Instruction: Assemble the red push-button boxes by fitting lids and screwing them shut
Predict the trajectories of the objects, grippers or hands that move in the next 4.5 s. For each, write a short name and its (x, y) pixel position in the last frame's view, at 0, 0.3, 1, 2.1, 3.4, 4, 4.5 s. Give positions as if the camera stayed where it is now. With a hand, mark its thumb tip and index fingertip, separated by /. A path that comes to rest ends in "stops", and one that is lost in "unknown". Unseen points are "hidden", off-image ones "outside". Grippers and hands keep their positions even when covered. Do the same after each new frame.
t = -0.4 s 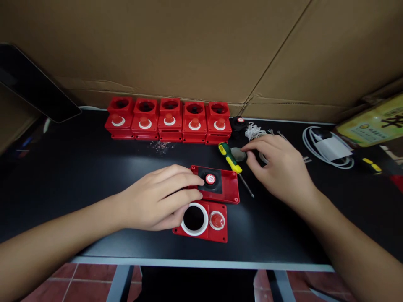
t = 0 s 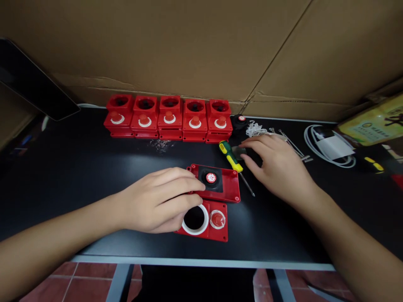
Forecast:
round translucent gray disc: (239, 153) (239, 153) (246, 143) (212, 178) stops
left hand: (187, 205)/(200, 207) (188, 210)/(198, 210) (186, 201)/(197, 198) (184, 187)/(197, 182) (187, 192)/(196, 190) (191, 233)/(175, 235) (191, 234)/(170, 241)
right hand: (242, 155)/(235, 151) (238, 158)/(234, 153) (243, 153)/(244, 145) (226, 187)/(207, 180) (220, 200)/(204, 180) (218, 232)/(227, 231) (218, 230)/(218, 232)

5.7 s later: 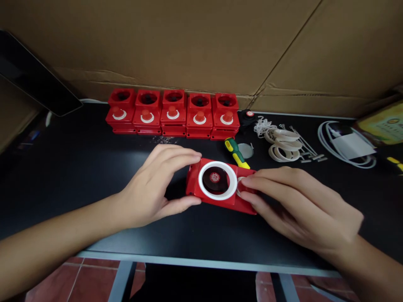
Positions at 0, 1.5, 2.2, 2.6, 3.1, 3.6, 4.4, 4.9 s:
left hand: (204, 202)/(203, 164) (201, 198)/(211, 169) (200, 197)/(211, 171) (196, 193)/(211, 176) (197, 192)/(210, 178) (198, 193)/(207, 177) (199, 201)/(208, 151) (194, 196)/(204, 154)
right hand: (247, 188)/(244, 185) (241, 185)/(238, 179) (240, 185)/(237, 179) (239, 185)/(236, 179) (238, 185)/(235, 179) (238, 184)/(235, 180) (241, 185)/(239, 180) (308, 131)/(290, 134)

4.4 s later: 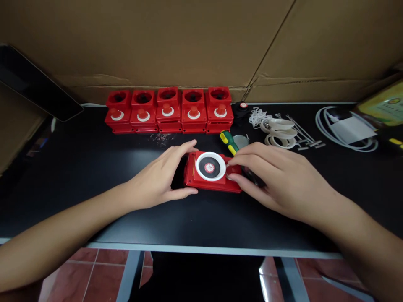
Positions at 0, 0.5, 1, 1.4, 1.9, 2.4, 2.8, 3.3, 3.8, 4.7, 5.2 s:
stack of white plastic rings: (281, 128) (281, 128) (281, 128) (283, 131) (296, 136) (278, 171) stops
left hand: (196, 191)/(200, 142) (191, 188)/(198, 146) (195, 189)/(198, 148) (195, 189)/(197, 149) (195, 189)/(197, 149) (194, 188)/(197, 146) (193, 189)/(197, 148) (194, 189)/(198, 152) (194, 188)/(197, 149) (193, 189)/(199, 150) (193, 187)/(206, 153)
right hand: (233, 172)/(231, 168) (295, 115)/(279, 120) (273, 124)/(275, 124) (276, 135)/(280, 126) (291, 151)/(299, 137) (280, 148)/(291, 151) (254, 139)/(246, 139) (253, 143)/(249, 145) (250, 142)/(249, 144) (250, 142)/(242, 141) (252, 143)/(247, 146)

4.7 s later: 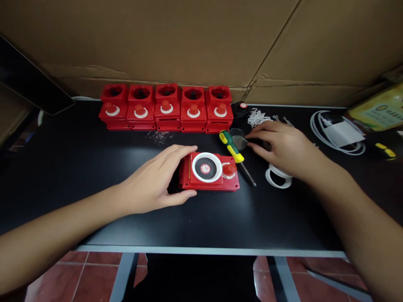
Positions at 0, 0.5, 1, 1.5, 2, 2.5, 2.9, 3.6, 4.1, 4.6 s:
small silver screw: hidden hidden (249, 156) (237, 174) (241, 174) (240, 181) (237, 185) stops
left hand: (192, 189)/(198, 150) (191, 187)/(207, 153) (191, 188)/(198, 147) (192, 189)/(198, 147) (191, 191)/(199, 147) (184, 186)/(201, 148) stops
right hand: (248, 142)/(240, 142) (250, 143)/(245, 147) (253, 157)/(252, 159) (243, 176)/(236, 180) (246, 175)/(244, 180) (249, 180)/(245, 186) (245, 189)/(241, 192) (245, 189)/(240, 194) (250, 183)/(241, 190) (244, 187)/(240, 190)

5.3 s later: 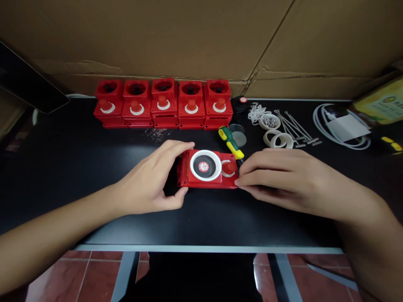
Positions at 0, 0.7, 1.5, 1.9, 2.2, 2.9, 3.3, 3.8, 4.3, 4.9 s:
green and yellow screwdriver: (235, 149) (235, 149) (235, 150) (279, 129) (338, 128) (315, 150) (318, 163) (313, 164) (314, 156) (309, 157)
left hand: (183, 185)/(198, 147) (194, 191)/(199, 150) (190, 191)/(192, 142) (192, 191)/(193, 148) (193, 192)/(194, 151) (194, 190)/(194, 154) (193, 190)/(193, 155) (192, 189)/(193, 155) stops
right hand: (246, 185)/(241, 188) (246, 174)/(243, 178) (236, 159)/(236, 148) (265, 142)/(264, 119) (306, 146)/(308, 111) (271, 173)/(274, 139) (271, 183)/(270, 167) (254, 189)/(247, 173) (265, 182)/(258, 187) (252, 186)/(254, 180)

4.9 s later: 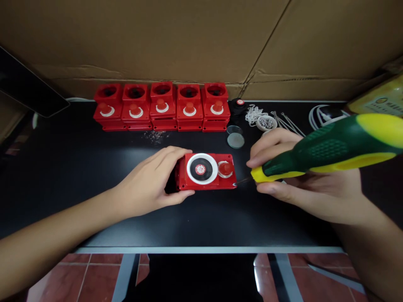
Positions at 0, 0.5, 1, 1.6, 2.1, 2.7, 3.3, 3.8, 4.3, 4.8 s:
green and yellow screwdriver: (302, 158) (300, 155) (301, 158) (299, 155) (301, 155) (302, 165) (304, 170) (299, 154) (303, 156) (305, 161)
left hand: (190, 188)/(191, 157) (191, 189)/(192, 157) (191, 190)/(192, 155) (188, 187)/(199, 171) (189, 188)/(199, 165) (189, 187)/(198, 169) (191, 187)/(194, 153) stops
right hand: (250, 186)/(251, 180) (257, 183)/(250, 174) (253, 184)/(250, 181) (253, 185)/(249, 182) (255, 185)/(250, 182) (251, 191)/(246, 175) (246, 191)/(248, 174) (257, 184)/(252, 177) (264, 178)/(257, 177) (252, 188)/(247, 175)

